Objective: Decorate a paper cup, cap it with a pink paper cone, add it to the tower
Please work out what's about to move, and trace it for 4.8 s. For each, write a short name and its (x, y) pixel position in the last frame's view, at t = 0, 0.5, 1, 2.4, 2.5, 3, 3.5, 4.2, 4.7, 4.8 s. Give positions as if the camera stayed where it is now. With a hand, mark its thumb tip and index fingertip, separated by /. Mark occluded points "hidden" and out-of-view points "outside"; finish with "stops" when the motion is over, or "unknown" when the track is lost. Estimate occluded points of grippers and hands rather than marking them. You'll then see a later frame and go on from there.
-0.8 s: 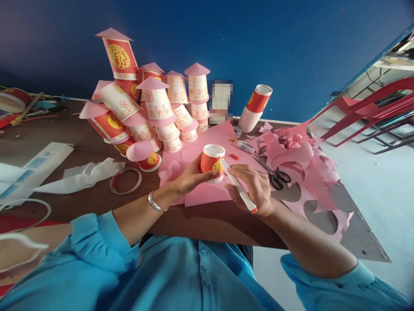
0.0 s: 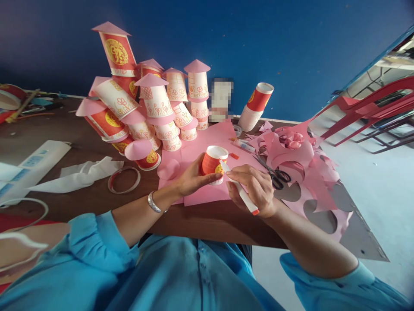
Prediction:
left hand: (225, 173)/(217, 162) (225, 174)/(217, 162) (224, 173)/(217, 160) (223, 172)/(215, 158) (222, 171)/(215, 156) (221, 172)/(218, 158) (219, 172)/(217, 158) (219, 172)/(216, 158) (215, 166)/(217, 154) (213, 163)/(216, 151)

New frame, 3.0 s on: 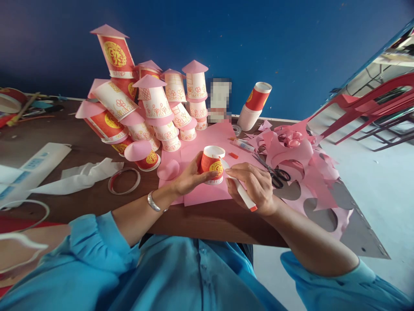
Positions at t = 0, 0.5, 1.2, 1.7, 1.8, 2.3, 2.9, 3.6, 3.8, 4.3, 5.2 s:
left hand: (220, 172)/(217, 158) (218, 171)/(216, 158) (218, 171)/(215, 158) (214, 166)/(216, 154) (212, 163)/(215, 150) (217, 169)/(215, 156) (219, 172)/(217, 158) (219, 172)/(215, 158) (219, 172)/(216, 159) (216, 169)/(215, 156) (214, 172)/(217, 157)

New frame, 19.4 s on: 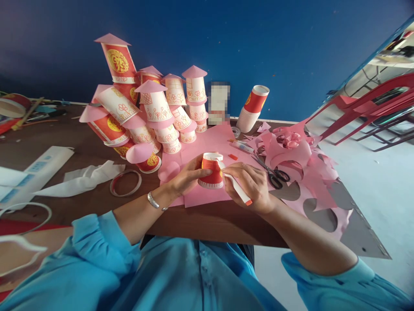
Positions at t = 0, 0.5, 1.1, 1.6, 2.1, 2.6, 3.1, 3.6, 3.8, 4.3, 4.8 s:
red paper cup with gold emblem: (212, 170) (211, 168) (210, 168) (206, 162) (206, 167) (212, 160) (207, 156) (205, 155) (204, 153) (203, 148) (202, 150)
white craft knife with red end: (236, 185) (237, 186) (238, 190) (238, 171) (232, 163) (235, 158) (253, 151) (237, 135) (244, 135) (237, 145) (237, 145)
left hand: (213, 171)/(219, 157) (213, 170)/(218, 157) (211, 168)/(216, 159) (201, 159)/(210, 153) (201, 164)/(211, 158) (216, 172)/(214, 152) (204, 167)/(207, 151) (198, 165)/(208, 150) (197, 162)/(208, 148) (203, 157)/(204, 144) (205, 157)/(203, 142)
right hand: (227, 177)/(222, 176) (228, 177)/(223, 177) (228, 180)/(222, 178) (227, 171)/(222, 163) (211, 189)/(220, 150) (212, 181)/(224, 148) (243, 147)/(238, 138) (244, 126)/(238, 133) (249, 118)/(242, 135) (237, 132)/(234, 142) (235, 136)/(233, 142)

